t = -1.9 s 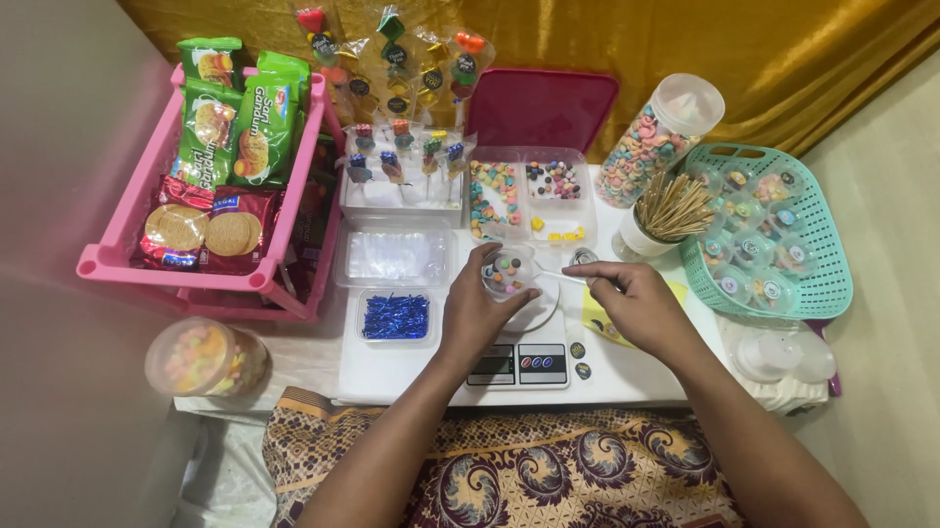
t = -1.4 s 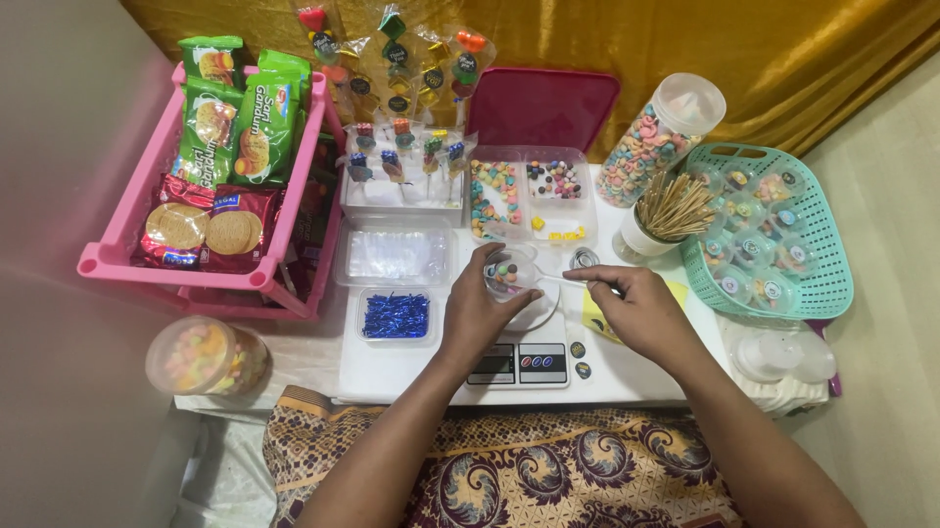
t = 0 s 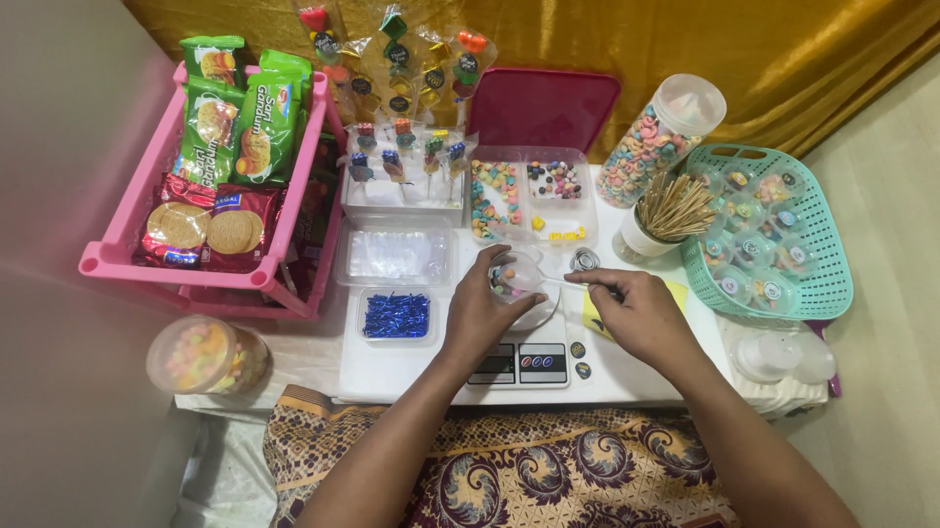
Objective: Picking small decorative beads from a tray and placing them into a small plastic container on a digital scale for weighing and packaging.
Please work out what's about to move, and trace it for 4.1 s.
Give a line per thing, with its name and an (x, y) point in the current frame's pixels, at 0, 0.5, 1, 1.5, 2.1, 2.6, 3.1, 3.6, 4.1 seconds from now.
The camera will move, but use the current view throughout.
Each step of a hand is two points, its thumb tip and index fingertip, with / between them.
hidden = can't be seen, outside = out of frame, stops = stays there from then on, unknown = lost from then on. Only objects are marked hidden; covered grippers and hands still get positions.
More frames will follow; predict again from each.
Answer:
small white plastic spoon: (552, 280) (553, 282) (581, 192) (579, 186) (568, 192) (567, 193) (565, 187) (570, 200) (574, 200)
right hand: (604, 294)/(575, 281) (597, 293)/(571, 281) (615, 221)/(598, 204) (594, 215)/(588, 189) (592, 209)/(576, 198) (591, 212)/(578, 200) (586, 209)/(574, 197) (597, 221)/(585, 210) (602, 218)/(590, 208)

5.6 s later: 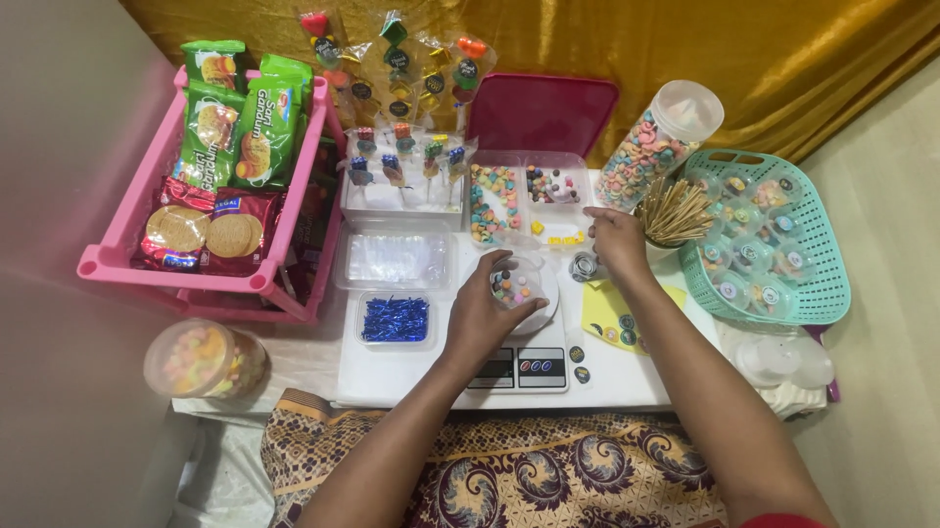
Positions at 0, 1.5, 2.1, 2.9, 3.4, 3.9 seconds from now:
small white plastic spoon: (573, 207) (560, 282) stops
right hand: (602, 219)/(592, 212) (611, 301)/(582, 289) stops

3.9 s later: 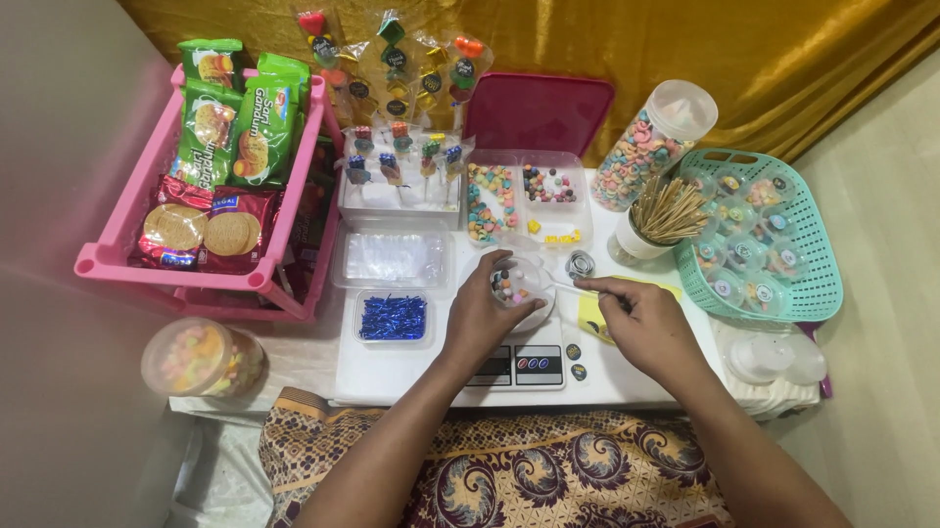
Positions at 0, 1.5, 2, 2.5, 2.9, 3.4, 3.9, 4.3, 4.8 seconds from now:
small white plastic spoon: (560, 286) (562, 191) (558, 193) (565, 205) (556, 242) (558, 281) (568, 283) (571, 284) (564, 279)
right hand: (612, 303)/(582, 290) (590, 218)/(576, 202) (582, 213)/(567, 201) (596, 228)/(577, 215) (611, 267)/(585, 248) (610, 294)/(579, 284) (622, 297)/(593, 286) (627, 296)/(600, 288) (623, 294)/(593, 280)

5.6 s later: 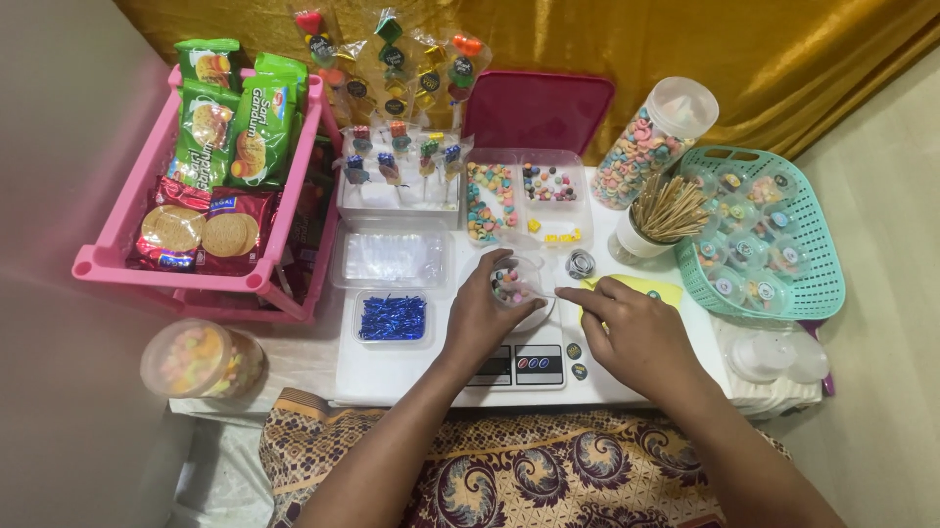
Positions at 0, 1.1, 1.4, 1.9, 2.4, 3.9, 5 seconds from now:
small white plastic spoon: (546, 292) (573, 192) (565, 190) (556, 193) (555, 191) (559, 279) (564, 291)
right hand: (594, 307)/(565, 298) (605, 216)/(587, 200) (589, 212)/(578, 194) (586, 209)/(568, 200) (578, 206)/(562, 199) (605, 292)/(578, 280) (613, 306)/(583, 293)

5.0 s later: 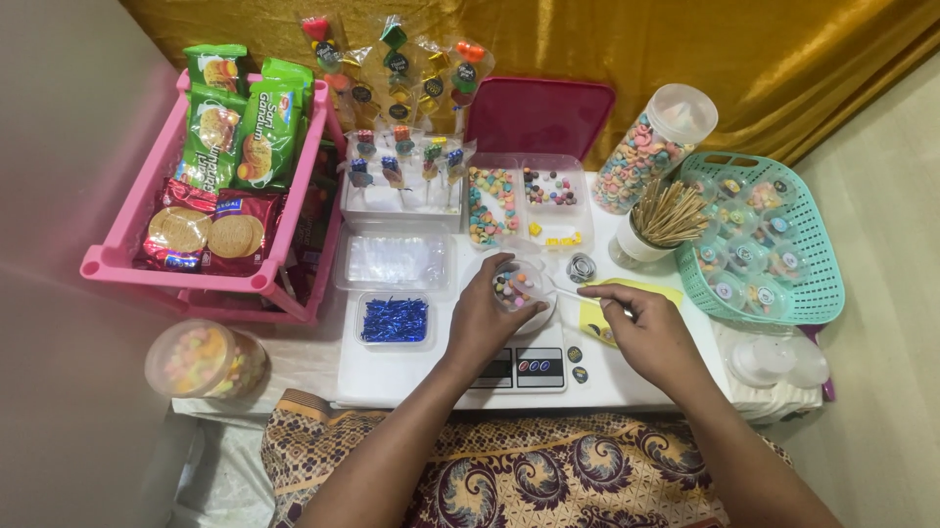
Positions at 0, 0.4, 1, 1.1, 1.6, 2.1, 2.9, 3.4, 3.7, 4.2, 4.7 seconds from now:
small white plastic spoon: (566, 293) (567, 291) (568, 292) (568, 291) (571, 293) (587, 230) hidden hidden hidden hidden hidden
left hand: (544, 310)/(508, 258) (543, 310)/(510, 258) (544, 312)/(512, 260) (545, 312)/(513, 260) (547, 313)/(515, 261) (548, 313)/(514, 259) (551, 318)/(517, 262) (549, 322)/(525, 268) (542, 315)/(513, 264) (529, 296)/(510, 256) (523, 290)/(510, 260)
right hand: (615, 308)/(585, 296) (620, 308)/(592, 297) (621, 309)/(593, 297) (623, 306)/(595, 292) (616, 306)/(593, 293) (626, 266)/(600, 242) (560, 242)/(548, 269) (553, 278)/(544, 266) (557, 298)/(533, 275) (540, 287)/(547, 251) (538, 294)/(544, 257)

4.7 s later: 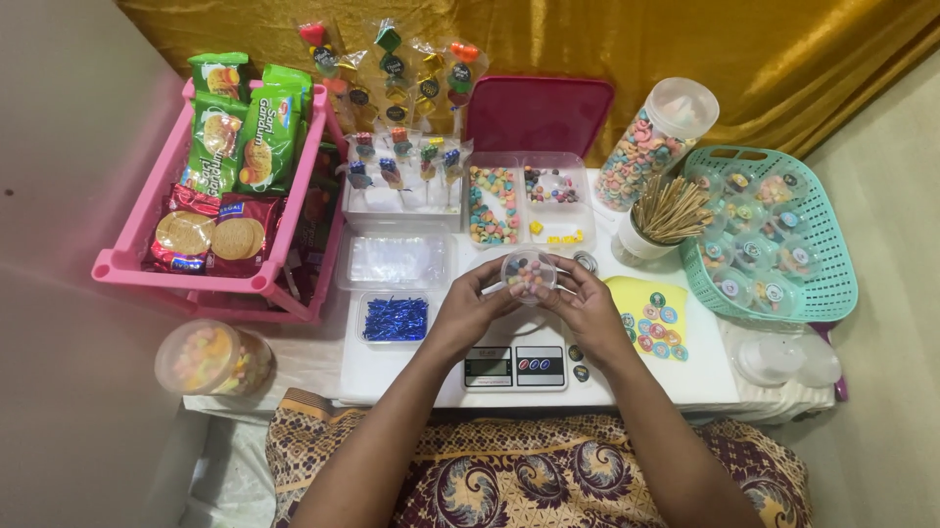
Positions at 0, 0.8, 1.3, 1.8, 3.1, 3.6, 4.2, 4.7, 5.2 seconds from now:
small clear plastic cup with lid: (529, 277) (529, 279) (518, 298) (532, 312) (532, 320) (531, 321) (534, 322) (529, 322) (527, 319)
left hand: (522, 289)/(510, 258) (522, 284)/(514, 258) (493, 265)/(504, 298) (518, 280)/(526, 315) (521, 284)/(529, 310) (527, 282)/(528, 315) (525, 281)/(526, 311) stops
right hand: (538, 293)/(545, 256) (534, 294)/(546, 259) (511, 311)/(523, 282) (548, 286)/(529, 307) (538, 286)/(538, 306) (529, 292)/(533, 309) (541, 285)/(540, 308) (533, 290)/(533, 309) (539, 284)/(530, 307)

